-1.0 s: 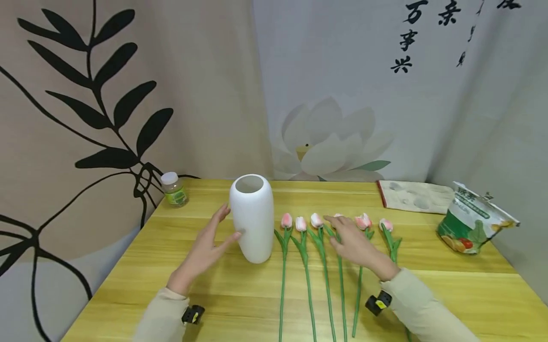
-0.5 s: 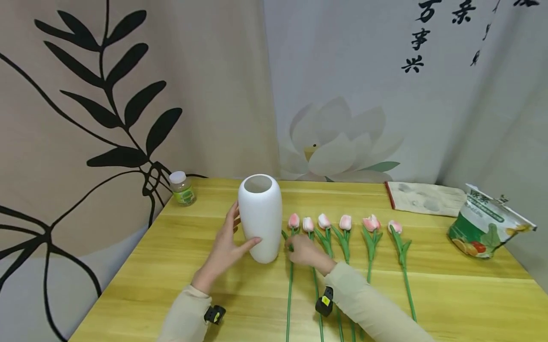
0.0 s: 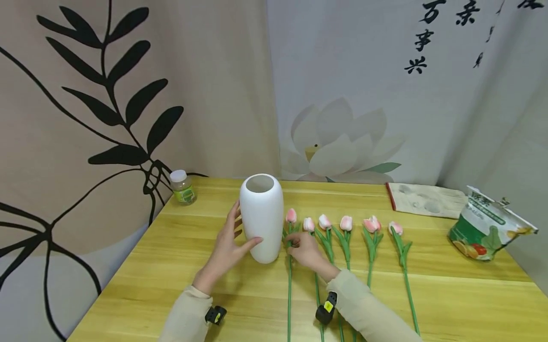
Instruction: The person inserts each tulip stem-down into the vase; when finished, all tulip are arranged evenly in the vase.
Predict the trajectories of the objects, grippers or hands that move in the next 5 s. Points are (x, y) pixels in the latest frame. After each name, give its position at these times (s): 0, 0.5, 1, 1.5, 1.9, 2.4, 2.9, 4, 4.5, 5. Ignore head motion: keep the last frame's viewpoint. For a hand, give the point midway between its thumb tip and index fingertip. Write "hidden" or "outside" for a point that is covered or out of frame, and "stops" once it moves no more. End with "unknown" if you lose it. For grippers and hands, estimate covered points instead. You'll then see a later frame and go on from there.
pink tulip with green stem: (290, 249) (310, 203) (345, 145) (372, 114) (319, 128) (265, 166) (269, 170) stops
pale pink tulip with green stem: (310, 232) (310, 232) (310, 232) (310, 232) (310, 232) (310, 232) (310, 232) (310, 251) (311, 224) (328, 170)
right hand: (282, 244) (301, 203) (336, 147) (361, 119) (309, 132) (263, 183) (281, 190) (300, 247) (302, 223) (323, 168)

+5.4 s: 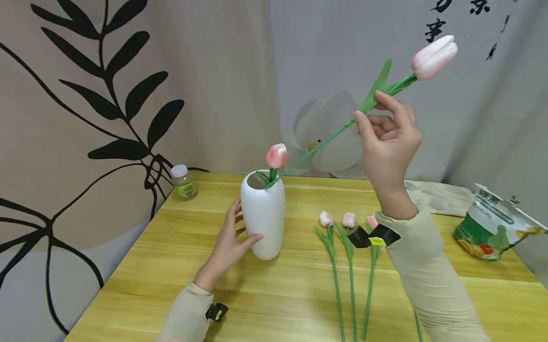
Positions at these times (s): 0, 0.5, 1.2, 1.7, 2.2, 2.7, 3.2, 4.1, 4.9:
pale pink tulip with green stem: (370, 105) (311, 129) (266, 159) (265, 154) stops
pale pink tulip with green stem: (331, 252) (331, 252) (331, 252) (331, 252) (331, 252) (335, 250) (338, 216) (377, 107) (275, 155)
right hand: (358, 106) (301, 130) (262, 179) (284, 188) (324, 239) (318, 247) (326, 213) (364, 109) (268, 166)

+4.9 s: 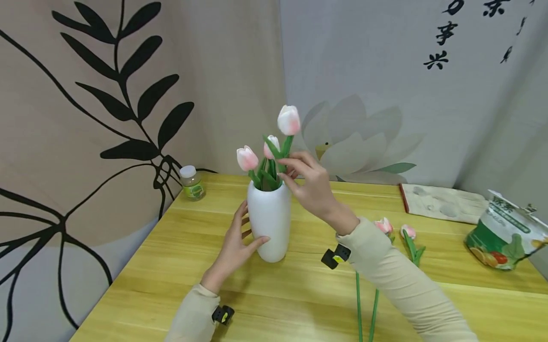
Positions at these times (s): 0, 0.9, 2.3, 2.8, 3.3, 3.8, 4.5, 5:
pale pink tulip with green stem: (283, 157) (272, 172) (258, 173) stops
pink tulip with green stem: (358, 280) (358, 280) (353, 253) (354, 251) (357, 202) (371, 114) (321, 116) (307, 120)
right hand: (274, 168) (270, 190) (344, 250) (344, 248) (349, 203) (364, 115) (318, 111) (299, 124)

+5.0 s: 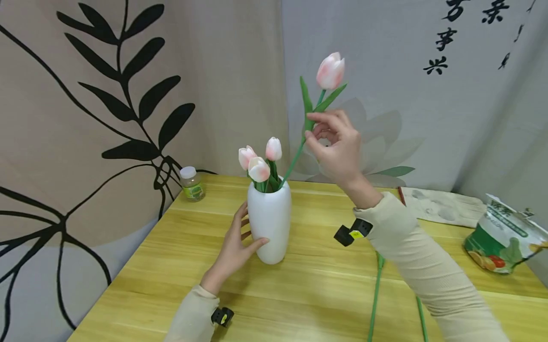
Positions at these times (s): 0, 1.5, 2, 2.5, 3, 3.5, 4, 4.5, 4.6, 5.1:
pink tulip with green stem: (310, 123) (280, 169) stops
pink tulip with open petals: (380, 262) (380, 262) (376, 258) (376, 252) (371, 211) (360, 114) (333, 100) (325, 102) (314, 109) (287, 164)
right hand: (302, 127) (379, 253) (368, 255) (366, 252) (364, 212) (350, 116) (324, 102) (317, 107) (306, 117) (276, 182)

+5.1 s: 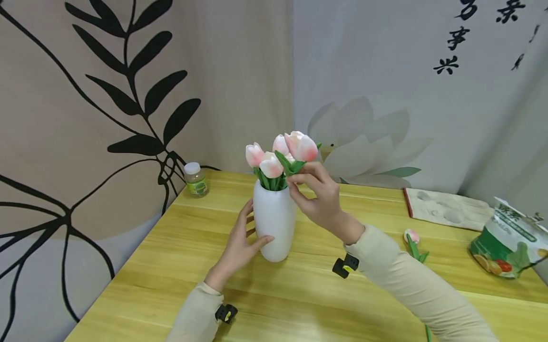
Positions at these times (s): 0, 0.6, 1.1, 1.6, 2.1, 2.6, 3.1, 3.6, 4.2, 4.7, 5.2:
pink tulip with open petals: (296, 161) (289, 165) (285, 163) (287, 168) (292, 168) stops
pink tulip with green stem: (417, 255) (417, 255) (417, 255) (417, 255) (417, 255) (417, 255) (422, 266) (413, 261) (385, 147) (358, 98) (344, 118)
right hand: (284, 179) (283, 190) (285, 170) (280, 178) (292, 188) (378, 230) (411, 262) (394, 261) (366, 153) (348, 94) (326, 120)

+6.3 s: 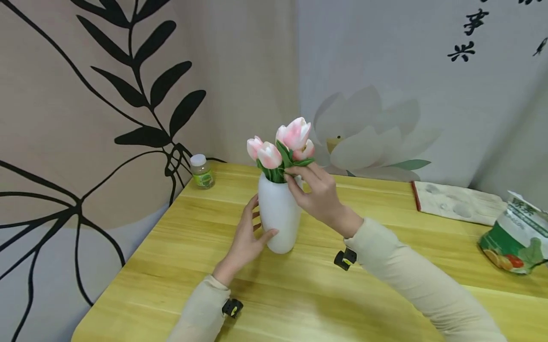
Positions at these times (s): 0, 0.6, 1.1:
pink tulip with green stem: (290, 154) (282, 162) (280, 162)

